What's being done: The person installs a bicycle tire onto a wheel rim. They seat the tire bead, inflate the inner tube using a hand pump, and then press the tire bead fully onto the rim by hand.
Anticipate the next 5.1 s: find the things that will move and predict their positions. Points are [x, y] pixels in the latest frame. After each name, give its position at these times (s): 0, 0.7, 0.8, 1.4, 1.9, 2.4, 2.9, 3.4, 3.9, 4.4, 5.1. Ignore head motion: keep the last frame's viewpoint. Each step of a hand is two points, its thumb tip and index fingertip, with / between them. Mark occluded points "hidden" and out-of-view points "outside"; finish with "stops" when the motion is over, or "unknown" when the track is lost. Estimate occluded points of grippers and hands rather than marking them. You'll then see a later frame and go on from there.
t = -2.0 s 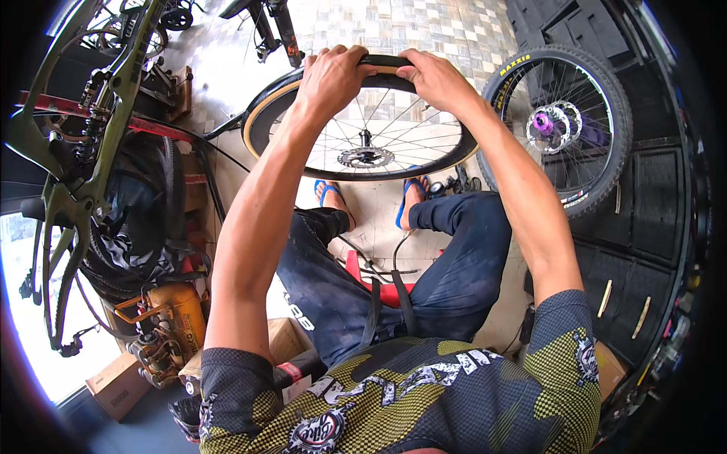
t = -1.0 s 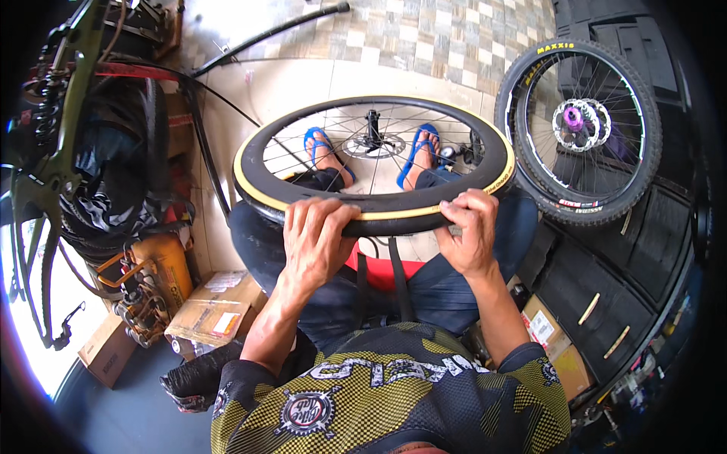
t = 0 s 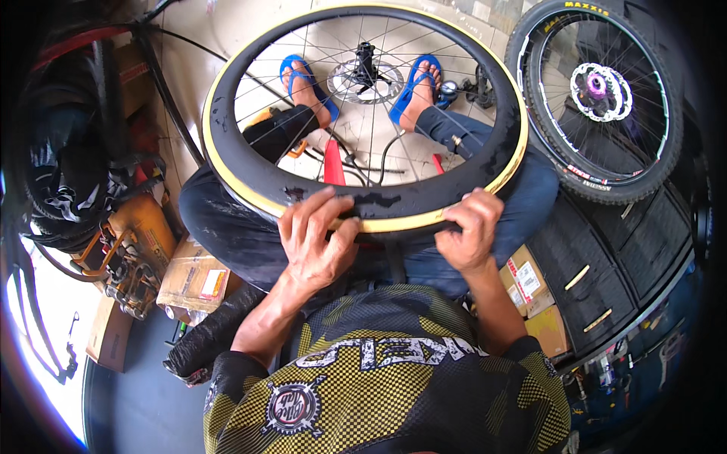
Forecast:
black bicycle wheel with tan-wall tire: [365, 118] [418, 40] [405, 34] [407, 41] [412, 42] [407, 37] [428, 52] [414, 44] [412, 49] stops
left hand: [348, 229]/[358, 220] outside [398, 4]/outside [408, 17]/outside [418, 13]/outside [409, 7]/outside outside [416, 11]/outside [419, 27]/outside [421, 26]/outside [409, 23]/outside
right hand: [447, 221]/[445, 211] [478, 5]/outside [481, 4]/outside [477, 5]/[480, 8] [488, 7]/[483, 2] outside/[475, 5] [470, 21]/[458, 14] [496, 25]/[478, 6] [489, 31]/[477, 11] stops

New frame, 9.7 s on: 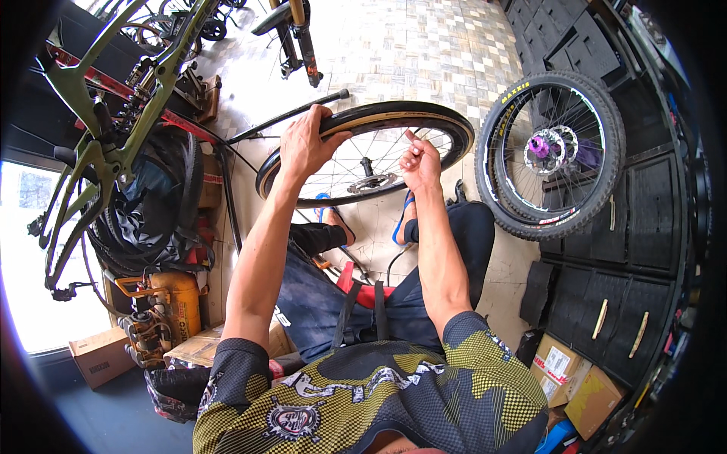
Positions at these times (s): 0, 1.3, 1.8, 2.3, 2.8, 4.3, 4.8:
black bicycle wheel with tan-wall tire: [365, 154] [366, 156] [362, 160] [358, 168] [353, 173] stops
left hand: [349, 135]/[326, 116] [353, 139]/[331, 119] [348, 153]/[325, 129] [360, 166]/[344, 140] [360, 167]/[346, 156] [360, 159]/[343, 159] [356, 175]/[354, 149]
right hand: [415, 139]/[407, 132] [421, 142]/[410, 135] [418, 163]/[417, 159] [377, 164]/[387, 140] [376, 166]/[385, 151] [371, 159]/[384, 152] [371, 173]/[376, 143]

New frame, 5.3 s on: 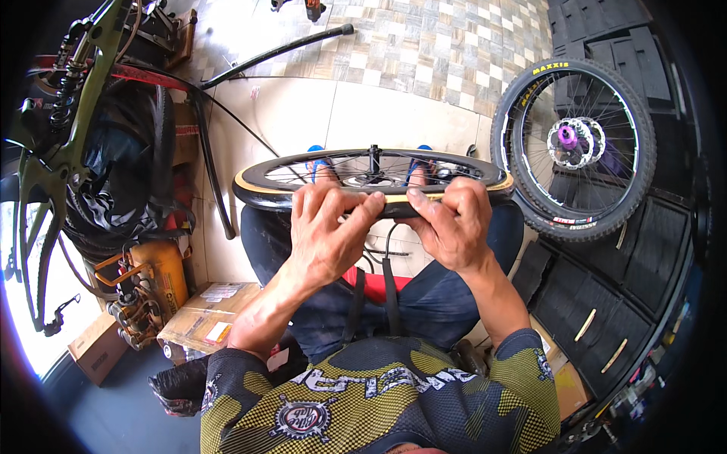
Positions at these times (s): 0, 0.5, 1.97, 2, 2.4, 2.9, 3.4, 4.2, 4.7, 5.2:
black bicycle wheel with tan-wall tire: [374, 179] [368, 172] [367, 165] [366, 163] [355, 162] [349, 159] [349, 164] [351, 120] [328, 134] [333, 132]
left hand: [364, 215]/[380, 197] [370, 217]/[378, 200] [314, 195]/[320, 168] [314, 197]/[320, 172] [325, 202]/[327, 188] [327, 195]/[329, 183] [327, 199]/[331, 184] [256, 96]/[241, 64] [338, 95]/[321, 75] [344, 82]/[322, 75]
right hand: [407, 211]/[409, 195] [410, 201]/[407, 204] [427, 191]/[418, 187] [428, 190]/[420, 189] [435, 202]/[423, 194] [440, 194]/[425, 182] [429, 194]/[430, 181] [436, 130]/[456, 103] [392, 131]/[415, 111] [394, 114]/[414, 107]

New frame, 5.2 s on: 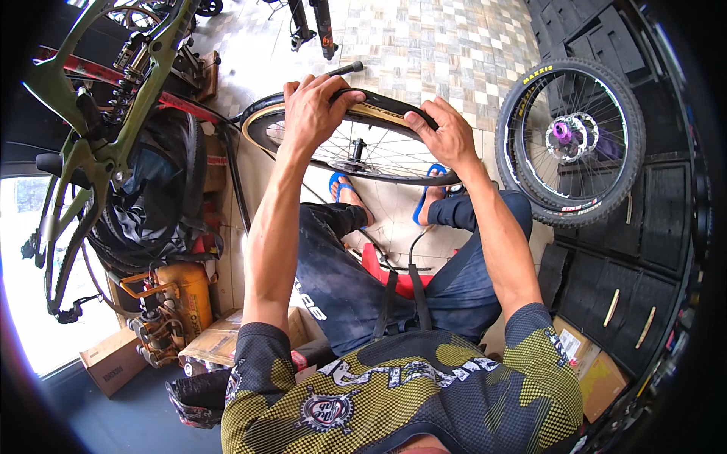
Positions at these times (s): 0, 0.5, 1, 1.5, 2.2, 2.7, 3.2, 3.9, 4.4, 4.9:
black bicycle wheel with tan-wall tire: [357, 137] [356, 143] [396, 155] [402, 157] [396, 152] [401, 154] [409, 154] [406, 154] [410, 154] [413, 150]
left hand: [363, 95]/[346, 93] [357, 101]/[322, 104] [385, 105]/[382, 105] [362, 152]/[359, 157] [345, 146]/[360, 162] [356, 148]/[363, 165] [368, 150]/[372, 168] [365, 154]/[370, 168] [371, 154]/[377, 163] [373, 147]/[379, 154]
right hand: [403, 118]/[419, 115] [377, 144]/[400, 138] [495, 203]/[494, 189] [424, 151]/[416, 160] [381, 160]/[374, 157] [381, 169]/[375, 166] [384, 162]/[372, 173] [389, 166]/[374, 182] [397, 162]/[380, 182] [393, 163]/[374, 174]

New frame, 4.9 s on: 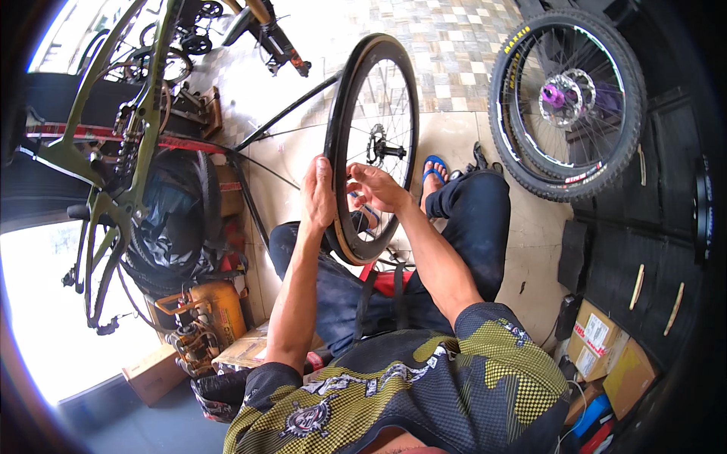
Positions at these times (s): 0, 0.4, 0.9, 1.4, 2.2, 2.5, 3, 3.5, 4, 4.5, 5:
black bicycle wheel with tan-wall tire: [371, 150] [380, 142] [390, 138] [392, 132] [349, 88] [350, 90] [370, 108] [370, 149] [373, 161] [368, 155] [355, 151]
blue tire inflator with pressure gauge: [457, 175] [457, 175] [457, 175] [457, 175] [457, 175] [450, 180] [505, 145] [516, 139] [424, 158] [407, 153] [385, 165]
left hand: [321, 157]/[338, 160] [316, 147]/[345, 156] [310, 131]/[330, 141] [370, 106]/[367, 124] [328, 109]/[316, 96] [323, 115]/[303, 114] [341, 130]/[338, 120] [338, 135]/[346, 137] [344, 135]/[349, 131] [338, 126]/[350, 124] [329, 134]/[347, 146]
right hand: [356, 165]/[344, 178] [360, 157]/[339, 167] [351, 151]/[341, 160] [386, 139]/[376, 139] [458, 210]/[463, 210] [440, 211]/[444, 214] [490, 168]/[498, 170] [494, 167]/[494, 151] [450, 180]/[451, 160] [432, 184]/[431, 173] [412, 194]/[405, 180]

